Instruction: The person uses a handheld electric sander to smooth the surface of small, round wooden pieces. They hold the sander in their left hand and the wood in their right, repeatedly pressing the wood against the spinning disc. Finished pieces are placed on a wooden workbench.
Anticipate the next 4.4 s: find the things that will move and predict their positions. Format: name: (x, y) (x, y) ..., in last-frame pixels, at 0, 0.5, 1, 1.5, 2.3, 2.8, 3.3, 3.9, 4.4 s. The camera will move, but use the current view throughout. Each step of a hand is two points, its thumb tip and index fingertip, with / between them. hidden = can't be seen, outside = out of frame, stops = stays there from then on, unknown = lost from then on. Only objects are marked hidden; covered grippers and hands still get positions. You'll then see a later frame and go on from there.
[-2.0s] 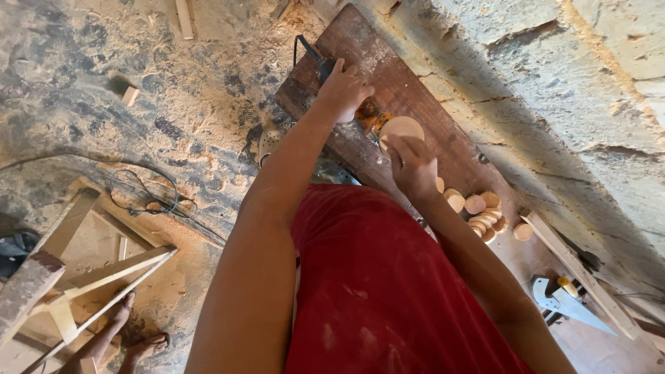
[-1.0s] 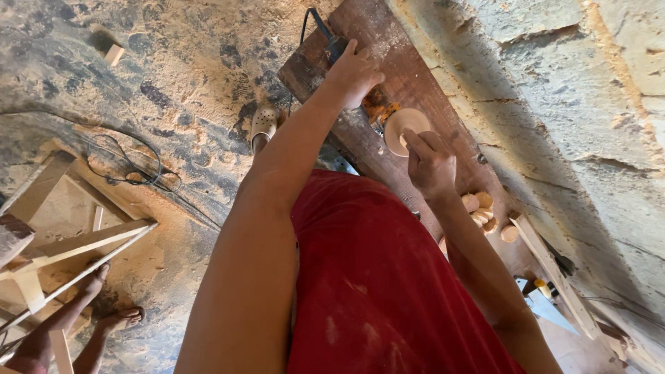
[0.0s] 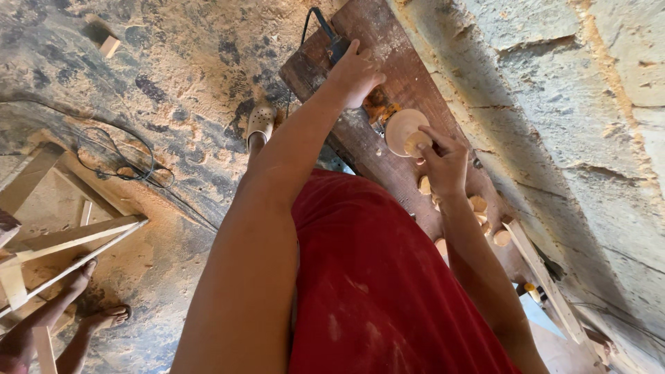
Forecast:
small round wooden piece: (418, 143) (410, 139) (407, 136) (409, 132) (421, 139) (413, 140) (421, 132) (429, 135) (418, 129)
left hand: (360, 98)/(378, 82) (362, 97)/(384, 79) (363, 96)/(382, 81) (368, 94)/(385, 82) (367, 97)/(389, 81) (372, 92)/(390, 81) stops
right hand: (419, 145)/(421, 128) (415, 140)/(409, 132) (415, 137)/(407, 128) (410, 133)/(407, 125) (419, 137)/(416, 132) (420, 145)/(410, 135) (421, 133)/(421, 120) (430, 137)/(426, 127) (422, 134)/(411, 123)

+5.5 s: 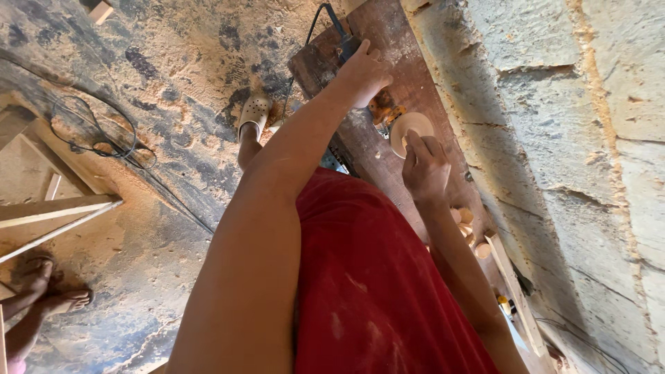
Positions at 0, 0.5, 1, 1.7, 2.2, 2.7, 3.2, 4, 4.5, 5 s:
right hand: (410, 145)/(409, 133) (416, 148)/(422, 133) (408, 145)/(408, 136) (412, 146)/(422, 137) (407, 147)/(410, 136) (407, 141)/(414, 129) (416, 148)/(417, 139) (411, 138)/(415, 128) (412, 149)/(412, 140) (407, 142)/(408, 132)

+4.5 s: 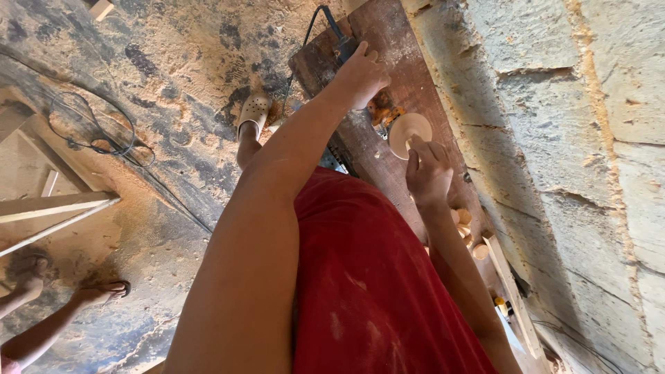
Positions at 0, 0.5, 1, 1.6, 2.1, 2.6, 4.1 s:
right hand: (413, 148)/(413, 138) (408, 140)/(409, 130) (418, 143)/(424, 132) (408, 137)/(415, 133) (416, 146)/(419, 145) (419, 145)/(430, 137) (426, 149)/(424, 145)

